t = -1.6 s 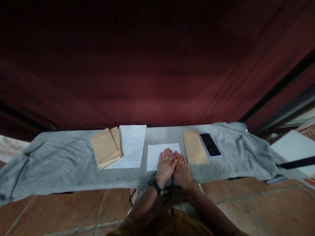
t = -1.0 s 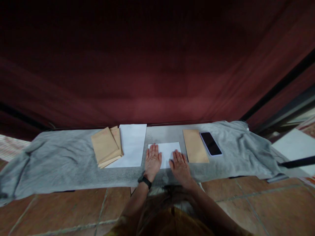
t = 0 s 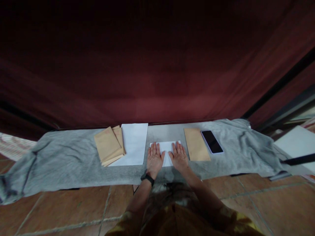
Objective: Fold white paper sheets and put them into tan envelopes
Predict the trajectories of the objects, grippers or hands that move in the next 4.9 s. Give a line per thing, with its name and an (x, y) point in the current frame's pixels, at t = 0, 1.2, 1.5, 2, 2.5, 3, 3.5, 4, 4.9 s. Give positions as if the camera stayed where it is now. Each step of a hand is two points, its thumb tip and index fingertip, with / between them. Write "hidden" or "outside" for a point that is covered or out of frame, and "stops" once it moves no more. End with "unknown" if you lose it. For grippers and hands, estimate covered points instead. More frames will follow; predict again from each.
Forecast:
left hand: (163, 153)/(157, 144) (171, 167)/(170, 156) (170, 169)/(169, 158) (171, 172)/(169, 160) (172, 175)/(170, 161) (173, 170)/(170, 157) (171, 159)/(168, 149) (164, 150)/(160, 142) (163, 151)/(162, 143)
right hand: (170, 152)/(173, 144) (171, 154)/(176, 144) (171, 157)/(172, 148) (172, 165)/(172, 155) (173, 165)/(174, 155) (173, 165)/(173, 155) (173, 165)/(173, 155) (173, 165)/(174, 154) (166, 149)/(166, 143)

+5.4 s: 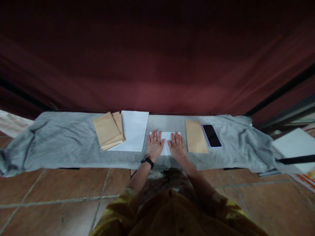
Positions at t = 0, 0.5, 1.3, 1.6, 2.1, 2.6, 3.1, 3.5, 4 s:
left hand: (163, 140)/(160, 132) (163, 140)/(157, 132) (165, 149)/(161, 140) (171, 154)/(168, 144) (164, 155)/(164, 145) (158, 157)/(154, 146) (156, 158)/(151, 147) (167, 160)/(169, 149) (164, 159)/(164, 148)
right hand: (169, 142)/(173, 134) (170, 148)/(174, 140) (174, 158)/(177, 148) (176, 157)/(177, 147) (166, 158)/(167, 148) (172, 160)/(176, 148) (175, 160)/(180, 149) (167, 158)/(166, 148) (169, 157)/(169, 147)

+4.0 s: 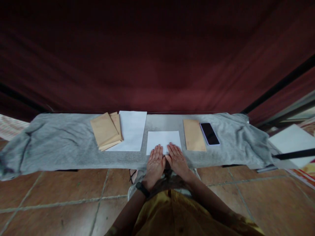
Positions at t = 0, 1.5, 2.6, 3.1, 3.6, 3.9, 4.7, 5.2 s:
left hand: (162, 158)/(162, 147) (163, 148)/(161, 140) (161, 140)/(160, 132) (157, 139)/(152, 132) (157, 139)/(153, 132) (157, 139)/(153, 132) (160, 153)/(160, 143) (160, 157)/(156, 147)
right hand: (167, 156)/(167, 147) (167, 148)/(168, 139) (165, 140)/(165, 133) (170, 138)/(175, 130) (166, 144)/(166, 136) (168, 146)/(168, 138) (170, 154)/(172, 144) (171, 160)/(173, 148)

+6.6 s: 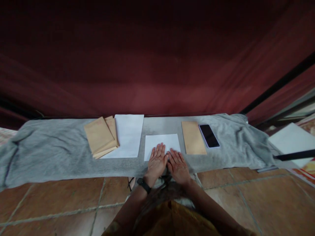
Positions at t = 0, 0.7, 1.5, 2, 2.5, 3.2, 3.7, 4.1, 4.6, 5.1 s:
left hand: (166, 156)/(165, 146) (163, 146)/(161, 137) (155, 148)/(150, 139) (154, 151)/(148, 143) (153, 158)/(149, 148) (161, 166)/(162, 154) (158, 165)/(154, 154) (148, 154)/(146, 149) (153, 154)/(151, 155) (155, 152)/(151, 149)
right hand: (168, 163)/(167, 154) (168, 156)/(167, 147) (166, 144)/(172, 136) (168, 147)/(176, 138) (170, 156)/(175, 145) (164, 166)/(165, 153) (170, 165)/(173, 152) (171, 165)/(173, 152) (171, 164)/(173, 152) (170, 156)/(172, 143)

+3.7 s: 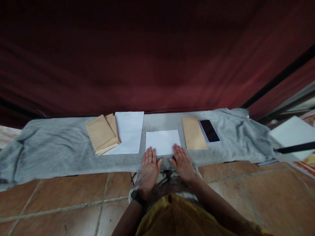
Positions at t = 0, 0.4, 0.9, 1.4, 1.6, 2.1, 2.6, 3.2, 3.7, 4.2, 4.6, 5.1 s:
left hand: (159, 160)/(155, 150) (149, 150)/(147, 145) (154, 149)/(152, 150) (156, 148)/(151, 145) (156, 145)/(154, 140) (158, 151)/(149, 141) (151, 150)/(152, 139) (165, 153)/(164, 143) (160, 155)/(156, 145) (154, 156)/(148, 147) (164, 149)/(162, 139) (161, 143)/(159, 135)
right hand: (171, 160)/(173, 147) (171, 160)/(174, 147) (171, 159)/(173, 147) (170, 151)/(172, 138) (170, 148)/(168, 137) (173, 146)/(167, 147) (173, 152)/(168, 147) (169, 152)/(168, 143) (170, 153)/(172, 143) (173, 155)/(176, 144) (169, 147)/(169, 138) (167, 142)/(168, 134)

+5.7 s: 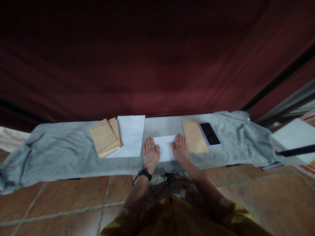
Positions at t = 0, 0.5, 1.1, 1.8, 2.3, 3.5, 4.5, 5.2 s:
left hand: (157, 147)/(151, 139) (158, 147)/(155, 138) (164, 147)/(163, 139) (161, 146)/(157, 138) (165, 159)/(163, 149) (166, 168)/(167, 155) (166, 164)/(162, 152) (171, 151)/(166, 141)
right hand: (172, 144)/(178, 135) (167, 150)/(167, 143) (168, 144)/(169, 137) (171, 148)/(174, 139) (170, 154)/(170, 145) (170, 166)/(169, 154) (176, 167)/(178, 154) (177, 166)/(178, 155)

